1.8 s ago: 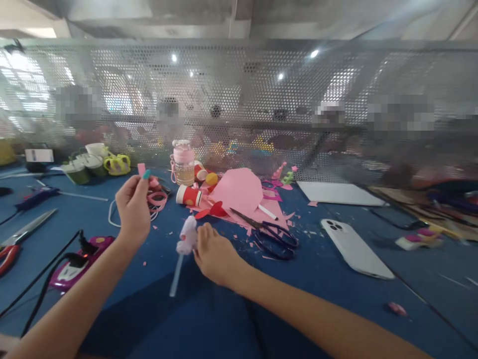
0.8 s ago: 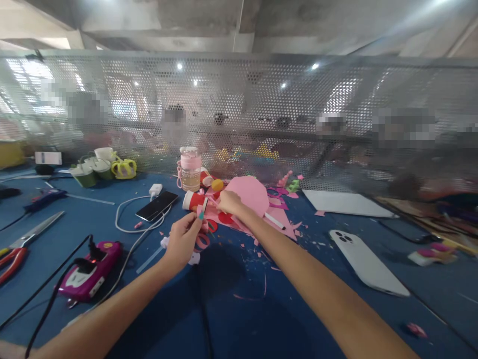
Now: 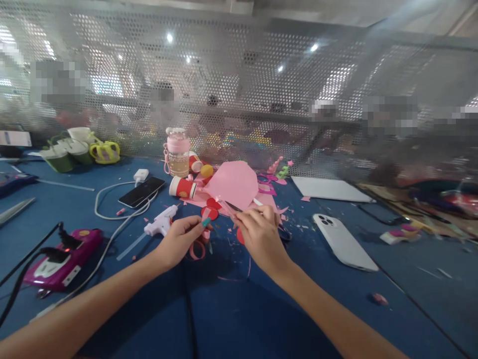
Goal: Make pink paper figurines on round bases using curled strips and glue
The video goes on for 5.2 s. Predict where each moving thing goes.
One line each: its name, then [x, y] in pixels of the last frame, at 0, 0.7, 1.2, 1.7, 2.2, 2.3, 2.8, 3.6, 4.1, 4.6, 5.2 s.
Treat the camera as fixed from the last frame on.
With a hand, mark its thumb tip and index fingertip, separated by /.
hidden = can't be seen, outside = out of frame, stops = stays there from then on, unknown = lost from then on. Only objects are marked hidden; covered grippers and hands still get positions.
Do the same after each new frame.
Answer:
curled pink paper strip: [199, 246] [198, 250] [197, 248] [197, 249] [197, 249] [197, 249] [197, 249] [196, 250] [196, 251] [202, 250] [208, 244]
pink paper stem on round red base: [230, 216] [223, 218] [221, 218] [221, 218] [221, 218] [221, 218] [222, 218] [221, 217] [221, 217] [221, 220] [223, 224]
left hand: [215, 224]/[212, 232] [218, 229]/[220, 224] [217, 225]/[218, 221] [216, 225]/[218, 218] [214, 224]/[218, 217] [214, 223]/[218, 216] [214, 225]/[216, 214] [214, 225]/[218, 214] [215, 226]/[217, 215] [218, 227]/[219, 223] [218, 235]/[217, 223]
right hand: [235, 219]/[231, 218] [231, 227]/[224, 218] [230, 229]/[223, 217] [229, 228]/[223, 216] [230, 228]/[224, 214] [230, 228]/[224, 213] [233, 228]/[222, 208] [236, 229]/[222, 207] [235, 229]/[223, 211] [230, 226]/[228, 221] [229, 227]/[229, 234]

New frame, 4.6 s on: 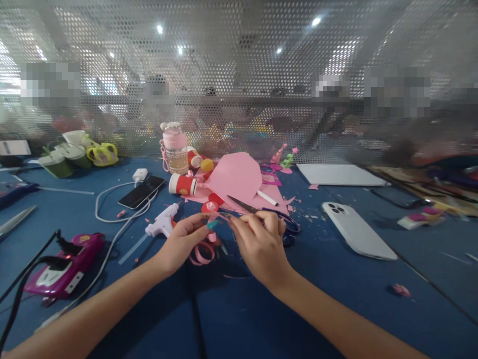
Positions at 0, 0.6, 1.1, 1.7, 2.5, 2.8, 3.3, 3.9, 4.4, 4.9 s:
curled pink paper strip: [203, 250] [210, 244] [200, 251] [201, 218] [204, 219] [214, 242] [231, 261] [226, 259] [228, 257] [237, 258]
pink paper stem on round red base: [222, 217] [224, 222] [228, 227] [229, 222] [224, 235] [228, 261] [234, 273] [233, 278] [233, 282] [231, 284]
left hand: [219, 225]/[221, 220] [220, 233]/[219, 220] [219, 228]/[219, 213] [211, 222]/[194, 195] [214, 218]/[197, 199] [223, 230]/[211, 206] [232, 241]/[221, 214] [231, 245]/[222, 215] [233, 251]/[223, 216] [231, 254]/[222, 216]
right hand: [232, 223]/[230, 218] [231, 224]/[232, 231] [229, 226]/[227, 229] [228, 223]/[229, 225] [216, 233]/[223, 227] [236, 215]/[226, 214] [223, 228]/[230, 239] [221, 232]/[229, 237] [221, 237]/[230, 240] [220, 241]/[231, 243]

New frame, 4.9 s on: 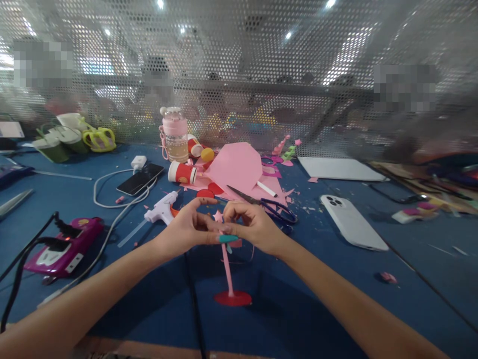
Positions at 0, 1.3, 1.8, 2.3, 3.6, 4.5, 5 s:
curled pink paper strip: [234, 243] [234, 240] [218, 230] [216, 231] [227, 232] [236, 215] [211, 213]
pink paper stem on round red base: [227, 267] [220, 255] [223, 260] [223, 261] [223, 265] [217, 234] [215, 227]
left hand: [228, 239]/[220, 204] [230, 237]/[220, 209] [233, 243]/[220, 208] [233, 245]/[219, 206] [231, 247]/[225, 210] [218, 215]/[202, 191] [214, 211]/[197, 194]
right hand: [217, 226]/[228, 229] [221, 217]/[230, 223] [217, 221]/[224, 225] [218, 225]/[226, 230] [223, 252]/[227, 230] [215, 223]/[246, 205] unknown

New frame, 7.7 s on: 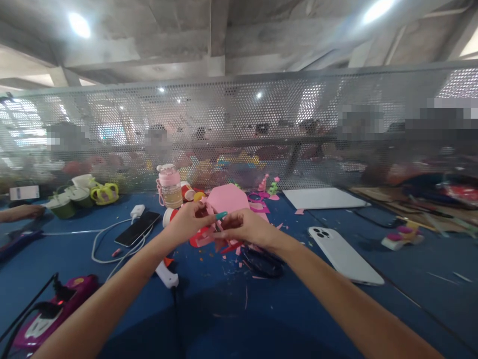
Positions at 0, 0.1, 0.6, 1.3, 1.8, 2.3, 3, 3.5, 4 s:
left hand: [221, 220]/[214, 219] [220, 220]/[214, 218] [224, 224]/[219, 214] [223, 225]/[209, 222] [225, 223]/[212, 228] [224, 226]/[217, 231] [226, 228]/[215, 232] [226, 232]/[219, 233] [229, 230]/[216, 229]
right hand: [215, 241]/[220, 239] [217, 241]/[218, 240] [214, 246]/[225, 234] [216, 245]/[224, 232] [213, 245]/[223, 235] [218, 247]/[215, 245] [218, 245]/[215, 240] [221, 247]/[214, 248] [215, 247]/[218, 237]

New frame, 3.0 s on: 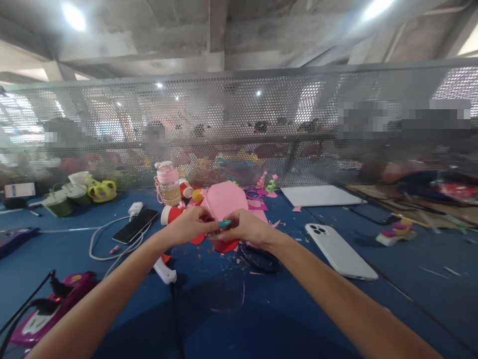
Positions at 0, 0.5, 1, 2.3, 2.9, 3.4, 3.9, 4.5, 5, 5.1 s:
curled pink paper strip: hidden hidden [213, 218] [210, 216] [213, 219] [210, 217] [211, 219] [213, 212] [215, 206] [215, 207]
pink paper stem on round red base: [220, 231] [221, 231] [219, 230] [219, 231] [221, 235] [219, 228] [219, 235] [219, 222] [220, 212] [220, 213]
left hand: [223, 225]/[213, 228] [224, 228]/[216, 230] [227, 226]/[214, 226] [222, 224]/[220, 216] [225, 229]/[225, 216] [225, 224]/[223, 223] [224, 230]/[226, 218] [218, 216]/[217, 211] [213, 215]/[212, 210] [216, 219]/[214, 205]
right hand: [215, 241]/[213, 237] [219, 243]/[212, 244] [213, 244]/[215, 233] [216, 244]/[213, 237] [219, 247]/[209, 247] [214, 243]/[213, 237] [216, 247]/[211, 244] [213, 231]/[213, 233] [214, 219]/[216, 226] [214, 219]/[219, 227]

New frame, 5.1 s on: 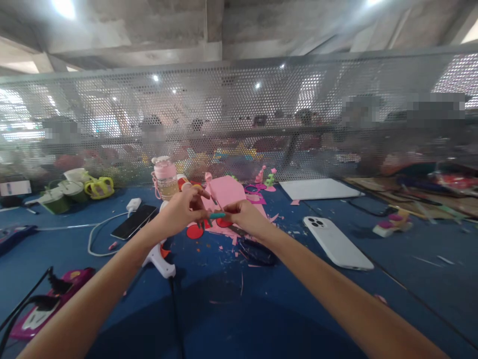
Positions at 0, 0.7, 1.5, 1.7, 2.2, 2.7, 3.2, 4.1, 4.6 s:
curled pink paper strip: [212, 201] [203, 205] [212, 202] [209, 205] [200, 212] [201, 210] [216, 198] [218, 206] [211, 226]
pink paper stem on round red base: [217, 207] [207, 218] [214, 214] [210, 218] [206, 221] [208, 218] [221, 206] [219, 217] [210, 236]
left hand: [213, 214]/[211, 200] [213, 203]/[210, 197] [213, 198]/[215, 186] [215, 202]/[214, 186] [207, 191]/[207, 179] [199, 185]/[203, 178] [214, 210]/[209, 186] [220, 233]/[216, 216] [210, 253]/[206, 232]
right hand: [212, 214]/[216, 221] [200, 226]/[205, 234] [204, 222]/[200, 220] [201, 226]/[196, 229] [195, 233]/[208, 234] [205, 243]/[203, 220] [211, 220]/[221, 199] [208, 234]/[227, 207] [226, 240]/[228, 217]

